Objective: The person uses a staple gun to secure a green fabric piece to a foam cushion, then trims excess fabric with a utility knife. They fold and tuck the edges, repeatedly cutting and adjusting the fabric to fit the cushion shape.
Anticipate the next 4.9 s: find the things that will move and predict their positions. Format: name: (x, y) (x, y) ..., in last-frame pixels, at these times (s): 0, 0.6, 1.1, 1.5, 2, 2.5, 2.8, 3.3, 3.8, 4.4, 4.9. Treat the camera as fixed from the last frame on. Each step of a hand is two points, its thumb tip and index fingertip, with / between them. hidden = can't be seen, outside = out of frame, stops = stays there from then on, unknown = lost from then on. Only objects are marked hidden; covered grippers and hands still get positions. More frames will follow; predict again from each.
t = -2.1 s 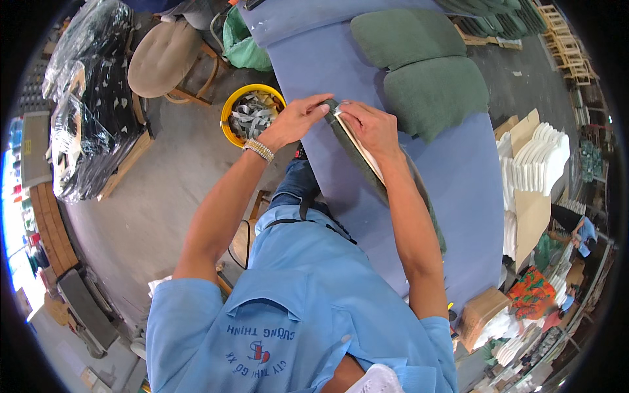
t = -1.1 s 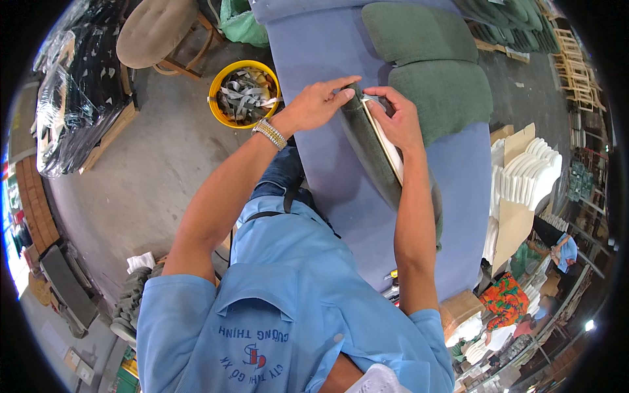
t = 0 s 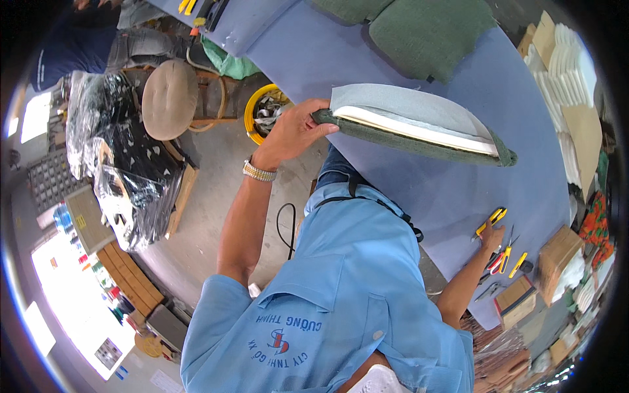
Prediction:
green fabric-covered cushion: (413, 128) (423, 119) (417, 123) (413, 123) (420, 121) (414, 123) (415, 125) (416, 125) (417, 127) (418, 131) (417, 132)
large yellow utility knife: (492, 220) (486, 221) (462, 235) (393, 183) (354, 126) (354, 130) (353, 133) (355, 132) (352, 132) (359, 137) (357, 141)
left hand: (335, 130)/(331, 107) (356, 102)/(343, 90) (354, 101)/(352, 107) (361, 109)/(358, 113) (365, 107)/(362, 112) (364, 111)/(362, 115) (363, 114)/(357, 117) (364, 114)/(359, 118) (363, 117)/(358, 118) stops
right hand: (489, 218)/(501, 221) (488, 219)/(490, 213) (464, 249)/(473, 231) (386, 195)/(405, 166) (380, 144)/(380, 134) (380, 145)/(382, 137) (380, 148)/(380, 139) (383, 147)/(384, 139) (378, 148)/(381, 137) (385, 153)/(387, 142) (383, 153)/(385, 146)

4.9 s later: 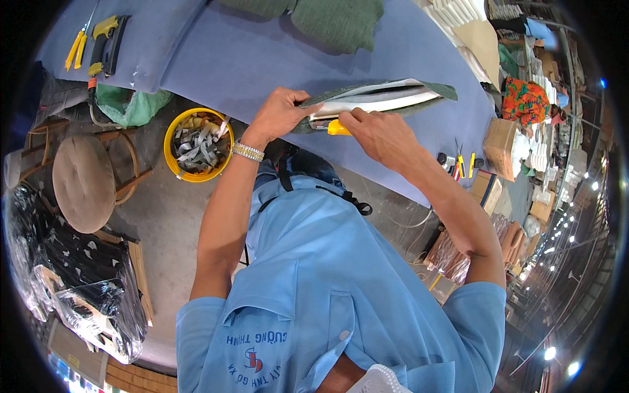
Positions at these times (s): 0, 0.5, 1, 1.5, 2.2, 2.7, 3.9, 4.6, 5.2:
green fabric-covered cushion: (374, 101) (372, 103) (373, 103) (370, 102) (363, 141) (343, 125) (379, 118) (372, 148) (372, 137)
large yellow utility knife: (338, 128) (337, 129) (346, 131) (446, 148) (457, 155) stops
left hand: (321, 107)/(310, 107) (320, 107)/(313, 108) (318, 107)/(313, 111) (279, 106)/(285, 104) (265, 158)/(296, 152) (227, 134)/(255, 120) (208, 68)/(242, 85) (278, 161)/(278, 158) (367, 186)/(384, 179)
right hand: (355, 129)/(355, 123) (354, 132)/(353, 122) (360, 135)/(359, 126) (432, 150)/(435, 142) (442, 132)/(445, 123) (420, 126)/(420, 102) (448, 124)/(431, 126) (427, 149)/(416, 139) (421, 149)/(413, 137)

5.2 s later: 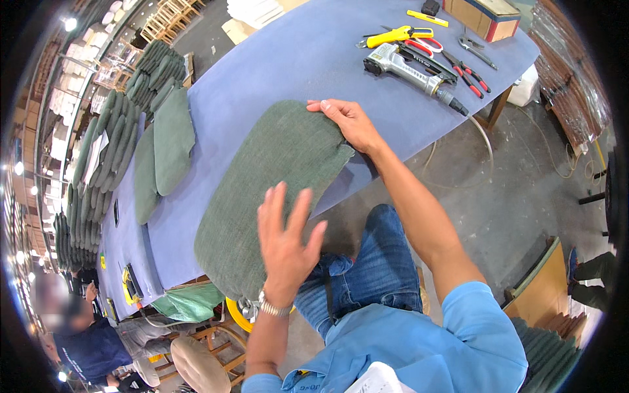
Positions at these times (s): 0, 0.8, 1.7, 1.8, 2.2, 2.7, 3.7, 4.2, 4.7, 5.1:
green fabric-covered cushion: (267, 177) (263, 157) (272, 216) (276, 214) (283, 216) (290, 213) (231, 189) (251, 168) (255, 178) (150, 173)
large yellow utility knife: (387, 37) (387, 37) (387, 37) (387, 37) (387, 37) (387, 37) (387, 37) (387, 37) (379, 42) (373, 44)
left hand: (314, 223)/(306, 195) (319, 163)/(319, 136) (323, 142)/(315, 125) (326, 137)/(317, 121) (320, 134)/(325, 124) (323, 127)/(323, 124) (247, 141)/(250, 92) (266, 128)/(277, 114) (271, 132)/(279, 117) (92, 127)/(90, 123)
right hand: (323, 104)/(309, 111) (317, 115)/(309, 113) (334, 136)/(341, 126) (337, 133)/(343, 125) (336, 136)/(334, 125) (341, 130)/(341, 120) (276, 120)/(268, 113) (294, 112)/(285, 108) (389, 41)/(385, 27) (386, 37)/(382, 31)

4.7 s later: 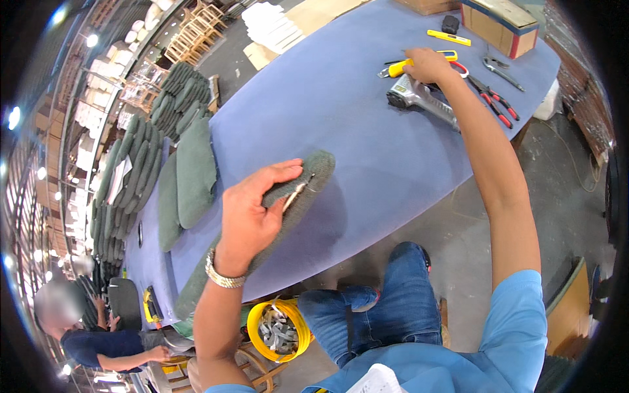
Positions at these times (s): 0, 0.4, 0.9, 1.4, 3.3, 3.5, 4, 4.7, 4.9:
green fabric-covered cushion: (270, 234) (165, 222) (137, 271) (139, 278) (156, 280) (150, 277) (145, 277) (134, 280) (134, 283)
large yellow utility knife: (400, 68) (393, 70) (302, 45) (112, 300) (95, 316) (91, 307) (96, 309) (93, 326) (95, 331)
left hand: (286, 185)/(294, 169) (105, 175)/(103, 170) (108, 259)/(81, 249) (111, 262)/(87, 260) (120, 258)/(96, 249) (120, 256)/(93, 248) (111, 257)/(96, 247) (98, 263)/(94, 262) (94, 268)/(97, 266)
right hand: (410, 67)/(405, 51) (407, 62)/(401, 55) (299, 43)/(297, 27) (107, 225)/(109, 220) (129, 268)/(133, 256) (128, 262)/(132, 248) (132, 265)/(137, 250) (129, 276)/(130, 262) (129, 280)/(130, 266)

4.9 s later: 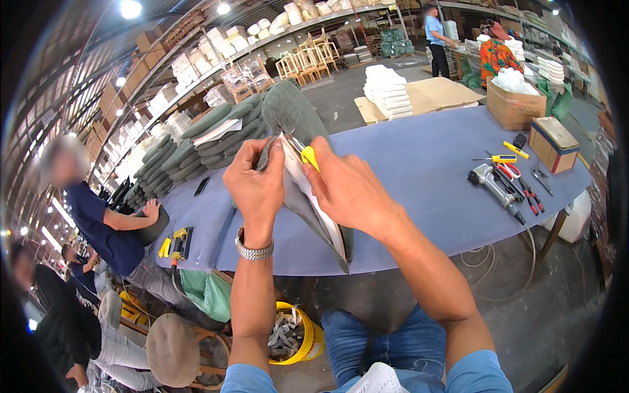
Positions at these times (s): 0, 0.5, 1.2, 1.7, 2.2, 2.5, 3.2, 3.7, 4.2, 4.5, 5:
green fabric-covered cushion: (300, 177) (298, 179) (302, 178) (302, 180) (310, 176) (308, 176) (320, 151) (294, 176) (322, 184) (344, 191) (328, 190)
large yellow utility knife: (310, 156) (307, 160) (313, 163) (315, 170) (324, 170) (323, 170) (333, 181) (446, 188) (463, 180) stops
left hand: (275, 142)/(271, 145) (275, 150)/(271, 150) (278, 154)/(276, 154) (277, 155)/(275, 156) (287, 153)/(281, 153) (285, 156)/(279, 154) (277, 153)/(275, 150) (238, 163)/(229, 152) unknown
right hand: (309, 169)/(322, 162) (304, 172)/(318, 166) (309, 176)/(322, 170) (312, 181)/(326, 173) (317, 184)/(330, 174) (316, 184)/(328, 172) (321, 192)/(334, 179) (450, 205)/(450, 196) (369, 153)/(375, 107) (323, 156)/(318, 103) (295, 146)/(293, 109)

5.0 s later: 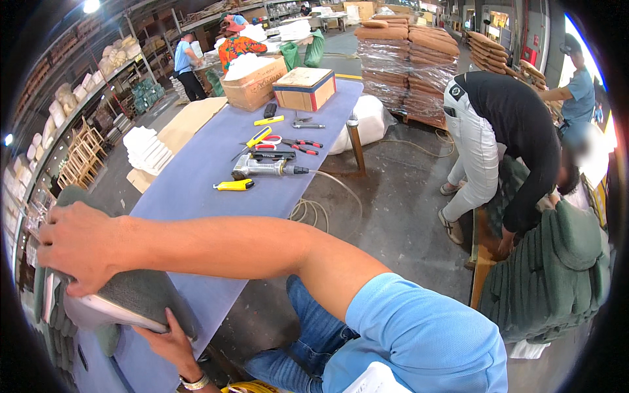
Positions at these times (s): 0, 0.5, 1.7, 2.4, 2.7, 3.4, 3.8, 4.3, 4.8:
green fabric-covered cushion: (128, 295) (176, 282) (198, 296) (200, 291) (197, 289) (196, 308) (235, 315) (233, 318) (236, 322)
left hand: (163, 312)/(128, 313) (175, 319)/(152, 284) (213, 241)/(212, 231) (207, 233)/(204, 231) (205, 236)/(201, 232) (245, 256)/(234, 247) (236, 245)/(228, 234) (233, 238)/(225, 232) (230, 237)/(224, 228)
right hand: (77, 284)/(56, 253) (187, 218)/(189, 208) (210, 217)/(218, 211) (211, 229)/(216, 217) (210, 233)/(216, 220) (250, 248)/(248, 234) (240, 239)/(236, 227) (236, 233)/(236, 227) (239, 230)/(234, 223)

